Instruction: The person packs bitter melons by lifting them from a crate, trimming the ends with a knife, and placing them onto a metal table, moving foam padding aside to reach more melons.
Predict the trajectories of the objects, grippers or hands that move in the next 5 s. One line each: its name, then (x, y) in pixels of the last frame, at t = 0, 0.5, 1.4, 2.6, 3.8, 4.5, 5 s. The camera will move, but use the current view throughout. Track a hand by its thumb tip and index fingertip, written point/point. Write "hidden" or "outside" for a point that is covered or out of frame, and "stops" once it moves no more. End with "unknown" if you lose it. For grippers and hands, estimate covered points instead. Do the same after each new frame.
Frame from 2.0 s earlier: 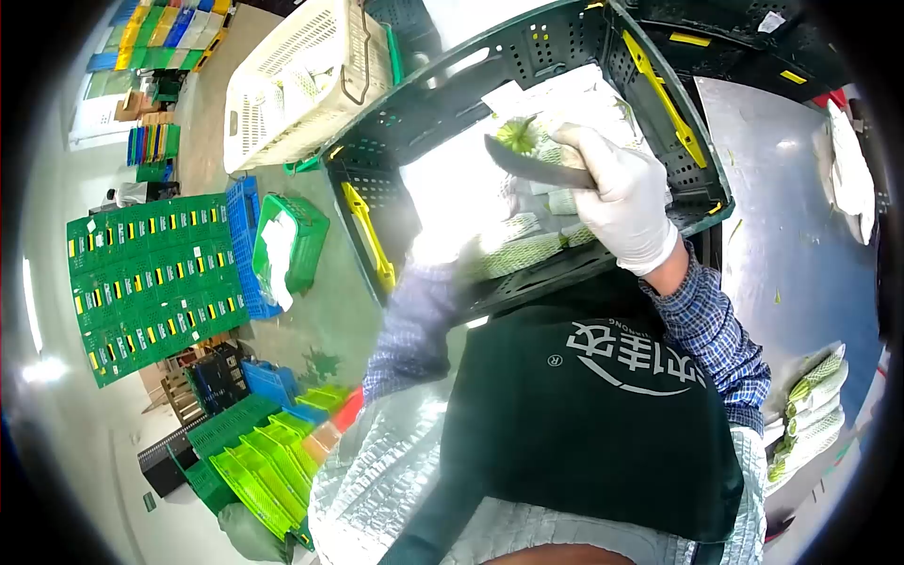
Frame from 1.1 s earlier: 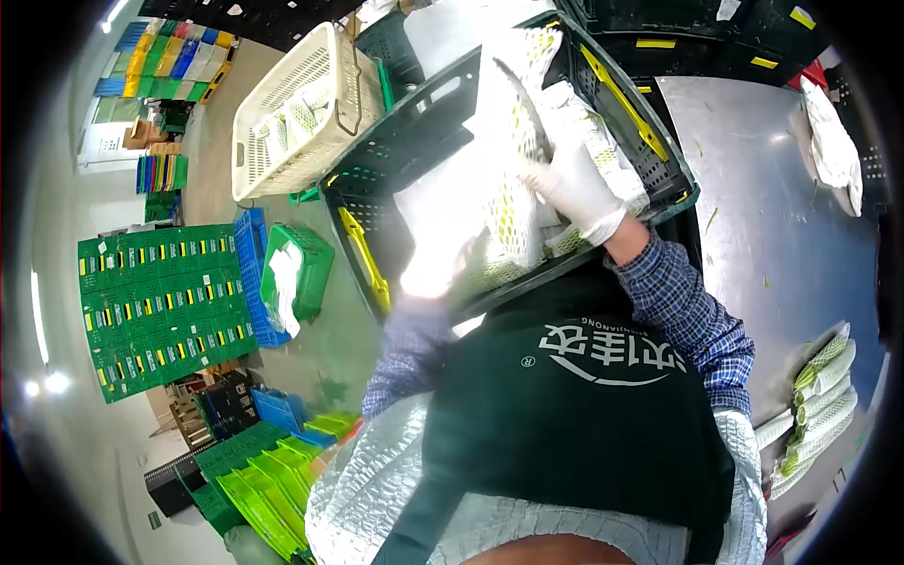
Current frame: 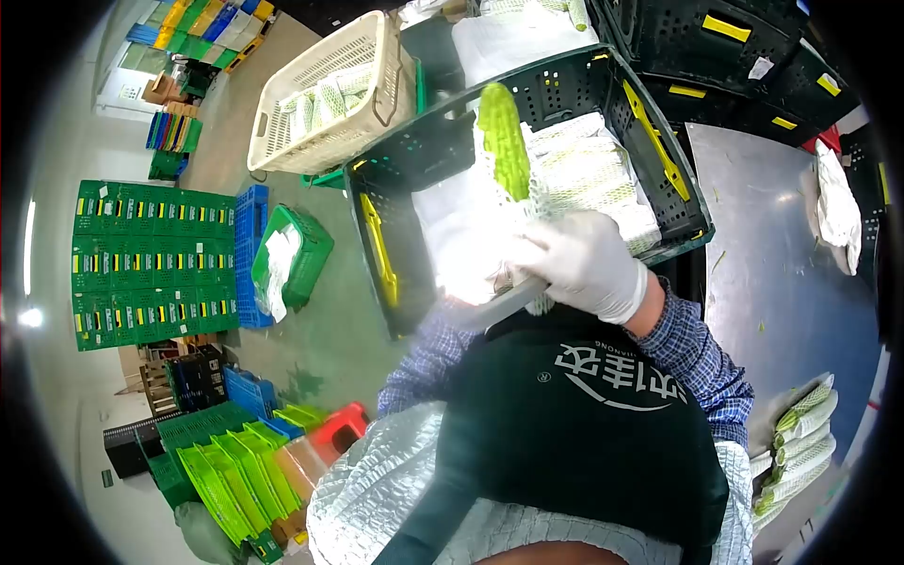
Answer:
curved knife: (506, 302) (500, 312) (507, 289) hidden (743, 428) (702, 215) (737, 108)
bitter melon in foam net: (504, 177) (523, 177) (468, 169) (762, 263) (747, 470) (758, 473) (758, 473)
bitter melon in foam net: hidden hidden hidden hidden hidden (543, 161) (541, 198)
left hand: (523, 251)/(528, 227) (535, 244)/(533, 195) (520, 184)/(514, 147) (689, 249)/(695, 225) (556, 188)/(546, 153) (523, 216)/(520, 188) (518, 274)/(514, 238)
right hand: (521, 270)/(515, 251) (526, 278)/(510, 273) (545, 256)/(522, 246) (688, 292)/(722, 253) (726, 432)/(749, 423) (710, 220)/(718, 190) (719, 122)/(716, 111)

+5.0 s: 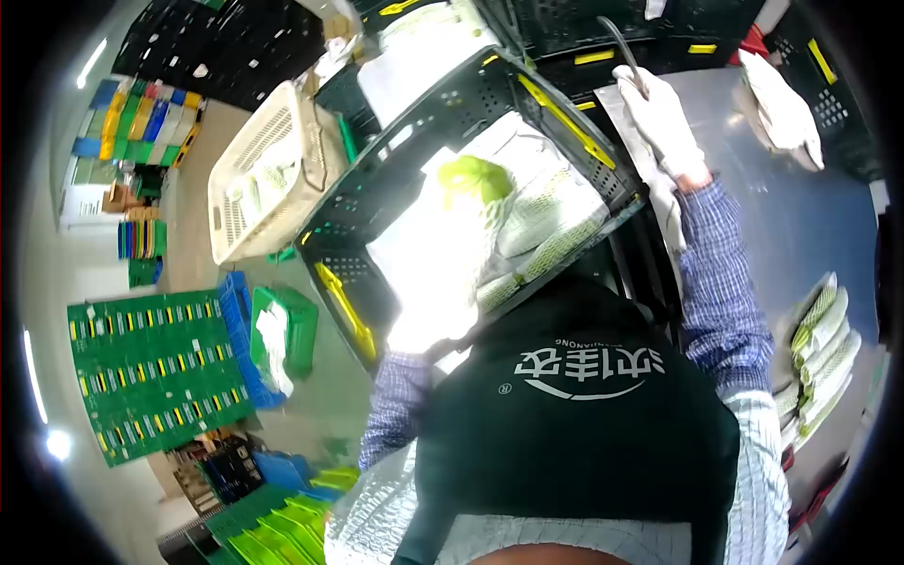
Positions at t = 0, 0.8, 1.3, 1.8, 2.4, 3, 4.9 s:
curved knife: (626, 56) (488, 293) (521, 159) (529, 303) (498, 289) (477, 279) hidden
bitter melon in foam net: (466, 219) (416, 182) (452, 255) (463, 284) (485, 236) (474, 188) (767, 301)
left hand: (466, 296)/(454, 264) (436, 207)/(438, 177) (513, 273)/(485, 195) (489, 285)/(491, 238) (498, 285)/(462, 231) (471, 215)/(433, 165) (473, 169)/(487, 173)
right hand: (610, 80)/(607, 69) (496, 266)/(471, 215) (484, 183)/(478, 126) (503, 271)/(496, 259) (472, 334)/(442, 323) (485, 244)/(455, 242) (764, 313)/(757, 299)

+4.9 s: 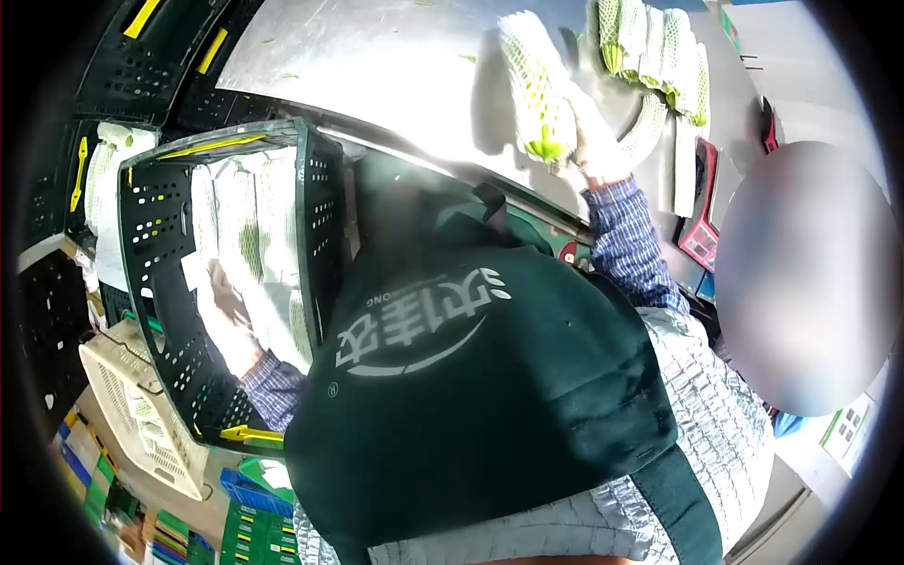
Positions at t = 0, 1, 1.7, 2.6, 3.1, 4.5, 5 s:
curved knife: hidden hidden (164, 310) (142, 258) (131, 221) (276, 404) (313, 458)
bitter melon in foam net: (537, 88) (631, 145) (652, 138) stops
bitter melon in foam net: hidden (304, 316) (190, 363) (171, 360) (187, 446) (185, 382) (202, 413)
left hand: (197, 274)/(213, 252) (323, 339)/(301, 325) (248, 355)/(213, 325) (236, 358)/(210, 320) (190, 356)/(141, 341) (260, 345)/(226, 307) (267, 347)/(234, 305)
right hand: (554, 88)/(536, 78) (560, 128)/(556, 102) (187, 264)/(146, 268) (259, 423)/(242, 431) (183, 290)/(187, 284) (250, 344)/(204, 375) (273, 408)/(252, 419)

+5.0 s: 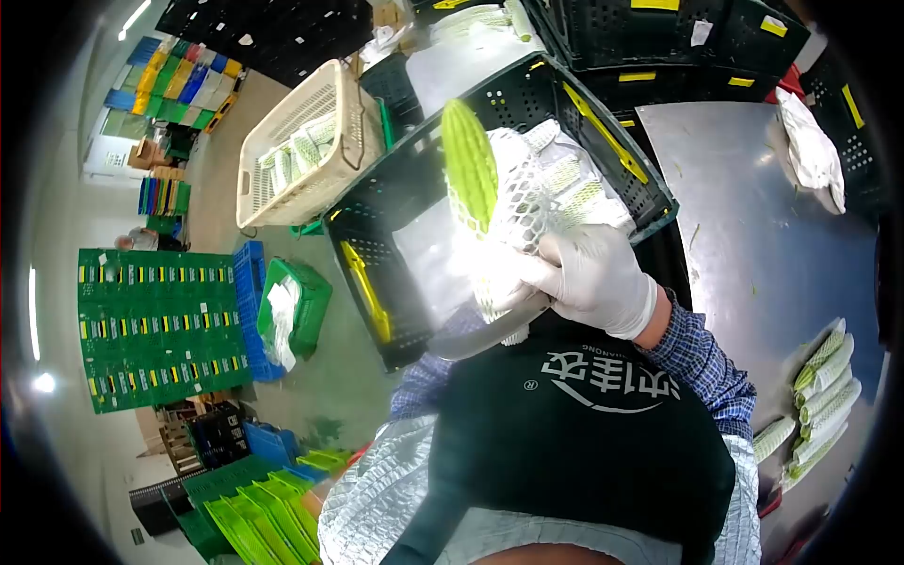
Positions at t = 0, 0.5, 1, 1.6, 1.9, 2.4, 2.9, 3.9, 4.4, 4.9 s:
curved knife: (492, 331) (514, 322) (528, 292) (642, 219) (779, 268) hidden hidden (548, 185) (536, 294) (659, 123)
bitter melon in foam net: (486, 209) (491, 203) (514, 186) (571, 122) (740, 267) (760, 427) (762, 426) (776, 421) stops
bitter melon in foam net: hidden hidden hidden hidden hidden (513, 302) (487, 282) (537, 166) (500, 169) (568, 192)
left hand: (540, 255)/(545, 213) (517, 241)/(523, 204) (516, 225)/(522, 184) (598, 206)/(577, 165) (626, 262)/(634, 223) (487, 320)/(490, 293) (465, 289)/(468, 262) (551, 245)/(537, 177) (504, 220)/(517, 187) (566, 274)/(561, 174)
right hand: (530, 278)/(512, 261) (546, 273)/(524, 249) (576, 258)/(545, 234) (618, 219)/(649, 167) (731, 275)/(760, 256) (770, 400)/(793, 403) (771, 320)/(798, 302) (586, 179)/(566, 137) (574, 256)/(550, 240) (609, 183)/(585, 149)

